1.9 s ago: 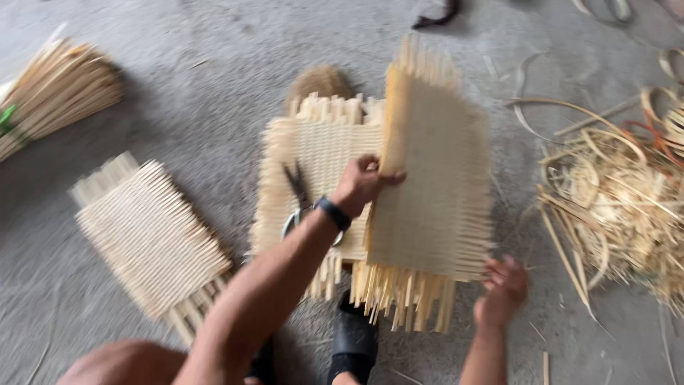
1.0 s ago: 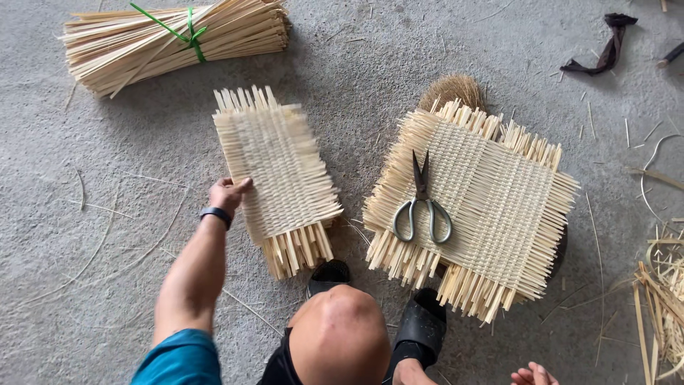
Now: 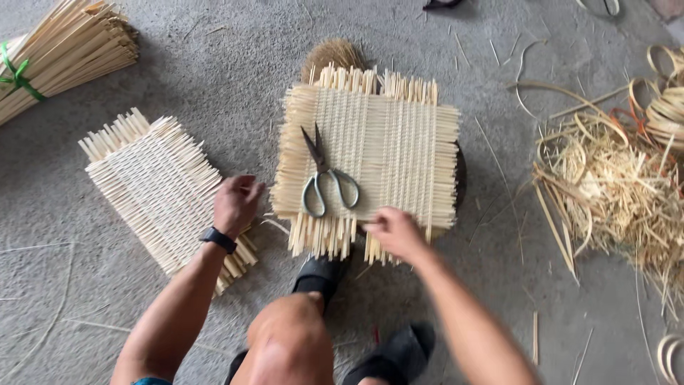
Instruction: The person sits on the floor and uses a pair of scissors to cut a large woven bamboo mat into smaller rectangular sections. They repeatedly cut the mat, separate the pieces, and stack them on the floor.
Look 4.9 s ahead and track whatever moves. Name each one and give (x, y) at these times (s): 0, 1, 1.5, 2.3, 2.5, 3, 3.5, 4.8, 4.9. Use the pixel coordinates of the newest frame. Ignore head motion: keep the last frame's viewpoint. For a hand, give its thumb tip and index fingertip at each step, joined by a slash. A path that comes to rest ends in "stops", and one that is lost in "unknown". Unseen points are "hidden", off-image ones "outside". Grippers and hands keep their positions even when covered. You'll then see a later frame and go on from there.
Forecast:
metal scissors: (324, 173) (463, 267) (425, 241) stops
left hand: (260, 185)/(251, 179) (281, 174)/(272, 175) (282, 164)/(283, 163) (280, 189)/(279, 185) (281, 189)/(278, 187) (284, 195)/(270, 189) (286, 195)/(267, 188) (281, 208)/(257, 194) (280, 208)/(259, 195)
right hand: (367, 227)/(376, 224) (448, 293)/(461, 295) (444, 226)/(442, 232) (418, 229)/(421, 229) (416, 228)/(419, 228) (416, 230)/(426, 235) (369, 244)/(376, 247) (358, 255)/(366, 260) (359, 257)/(365, 261)

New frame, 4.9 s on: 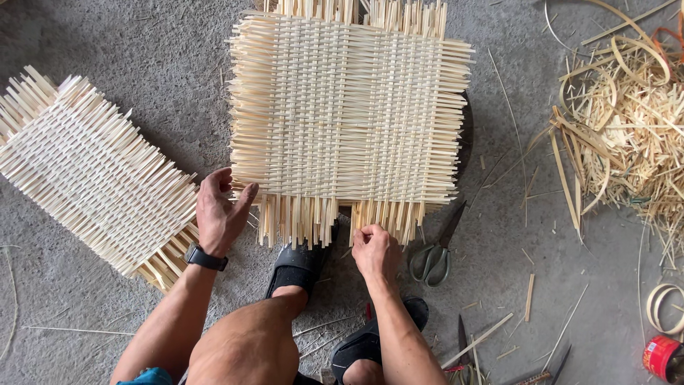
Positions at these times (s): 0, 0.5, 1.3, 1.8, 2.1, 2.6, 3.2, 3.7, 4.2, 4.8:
metal scissors: (439, 247) (439, 247) (439, 247) (439, 247) (439, 247) (447, 251) (444, 297) (371, 276) (365, 262) (372, 259)
woven bamboo mat: (349, 111) (348, 109) (362, 110) (403, 80) (352, 128) (355, 129) (354, 127) (353, 130) (353, 129) (362, 127)
left hand: (256, 187)/(226, 169) (255, 190)/(226, 170) (216, 158)/(223, 155) (228, 66)/(239, 69) (251, 128)/(261, 141) (264, 143)/(264, 139) (264, 140)/(259, 136) (262, 141)/(261, 139) (261, 147)/(228, 124) (341, 232)/(357, 212)
right hand: (356, 230)/(363, 235) (356, 233)/(362, 238) (409, 225)/(402, 229) (459, 235)/(450, 239) (375, 252)/(374, 259) (423, 270)/(443, 270) (413, 303)/(410, 309) (340, 283)/(337, 279) (342, 266)/(341, 281) (345, 260)/(347, 281)

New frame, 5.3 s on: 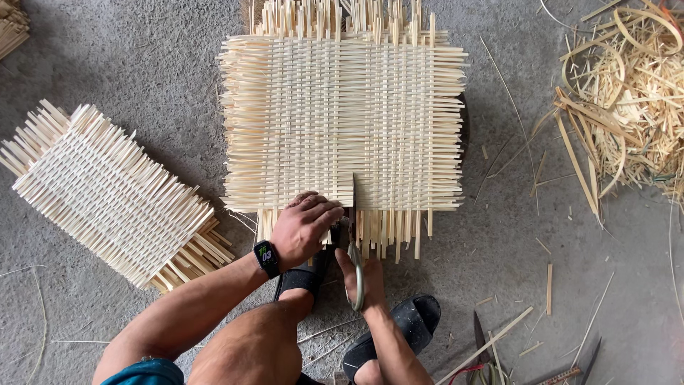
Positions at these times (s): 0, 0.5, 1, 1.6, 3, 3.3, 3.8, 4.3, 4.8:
metal scissors: (354, 247) (366, 274) (353, 211) (351, 213) (363, 211) (363, 167) (359, 167) (362, 147) (364, 133)
left hand: (329, 222)/(341, 206) (324, 217)/(336, 201) (321, 226)/(339, 203) (320, 222)/(338, 202) (327, 205)/(332, 197) (325, 208)/(332, 196) (320, 204)/(329, 195) (319, 205)/(325, 195) (316, 213)/(322, 203)
right hand: (339, 252)/(345, 269) (367, 282)/(356, 305) (347, 220)/(346, 239) (343, 222)/(345, 242) (366, 217)/(356, 232) (361, 176)/(352, 195) (345, 180)/(343, 189) (364, 166)/(356, 179) (362, 155)/(355, 163)

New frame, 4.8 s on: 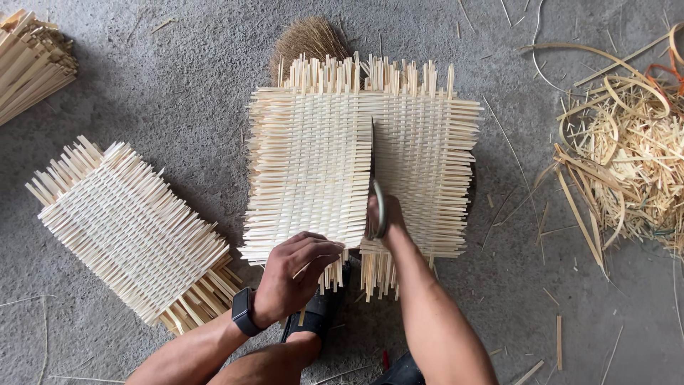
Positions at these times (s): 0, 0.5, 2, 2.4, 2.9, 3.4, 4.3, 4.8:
metal scissors: (375, 182) (377, 168) (293, 181) (293, 181) (293, 181) (293, 181) (293, 181) (293, 189)
woven bamboo mat: (361, 175) (365, 176) (429, 183) (429, 183) (412, 178) (413, 175) (142, 220) hidden
narrow woven bamboo panel: hidden hidden (346, 190) (452, 170) (413, 174) (415, 170) (138, 217) (127, 224)
left hand: (332, 257)/(338, 247) (326, 263)/(333, 252) (208, 264)/(220, 252) (309, 267)/(344, 225) (375, 184)/(361, 180) (384, 180)/(378, 184) (103, 248)/(106, 248) (182, 210)/(170, 201)
right hand: (371, 200)/(364, 207) (373, 182)/(364, 191) (378, 196)/(367, 182) (486, 209)/(493, 193) (449, 188)/(453, 175) (462, 190)/(475, 183) (400, 237)/(399, 235) (304, 227)/(326, 202)

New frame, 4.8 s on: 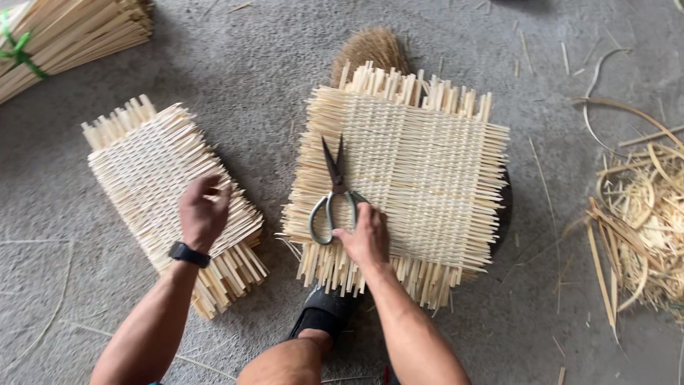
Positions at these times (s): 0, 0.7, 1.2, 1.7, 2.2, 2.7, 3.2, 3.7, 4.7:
metal scissors: (338, 192) (423, 268) (397, 337) (393, 310) (393, 292) (421, 300) (404, 279) (407, 275) (402, 251)
left hand: (229, 191)/(220, 180) (308, 196)/(297, 192) (304, 186)/(297, 185) (301, 184)/(293, 185) (303, 188)/(294, 180) (312, 197)/(310, 203) (333, 225)/(309, 173) (373, 253)/(389, 237) (378, 251)/(389, 237)
right hand: (337, 230)/(363, 211) (417, 307)/(409, 296) (385, 341)/(382, 361) (380, 315)/(372, 331) (377, 298)/(379, 325) (414, 303)/(395, 329) (389, 293)/(383, 306) (395, 291)/(386, 303) (385, 255)/(379, 277)

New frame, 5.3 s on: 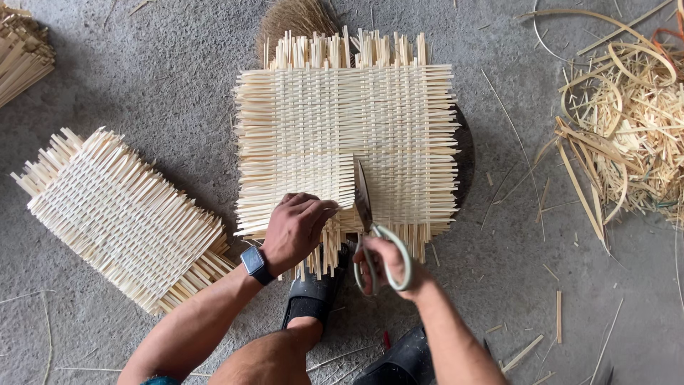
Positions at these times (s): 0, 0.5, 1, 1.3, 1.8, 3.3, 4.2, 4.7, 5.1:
metal scissors: (373, 230) (359, 188) (356, 192) (359, 170) (360, 165) (354, 134) (296, 176) (286, 170) (286, 170)
woven bamboo mat: (347, 148) (346, 151) (345, 150) (347, 145) (347, 153) (346, 155) (394, 159) stops
narrow woven bamboo panel: hidden hidden hidden hidden hidden hidden (257, 119) (407, 133) (405, 151)
left hand: (330, 213)/(335, 206) (327, 210)/(332, 203) (325, 210)/(330, 203) (327, 215)/(331, 207) (320, 219)/(325, 215) (308, 238)/(312, 228) (183, 253)/(193, 239) (255, 235)/(282, 214) (333, 155)/(319, 146)
right hand: (365, 238)/(356, 257) (350, 205)/(343, 213) (348, 209)/(348, 223) (360, 188)/(354, 198) (357, 173)/(346, 181) (355, 147)/(349, 158) (288, 203)/(316, 175) (425, 179)/(431, 172) (440, 159)/(439, 149)

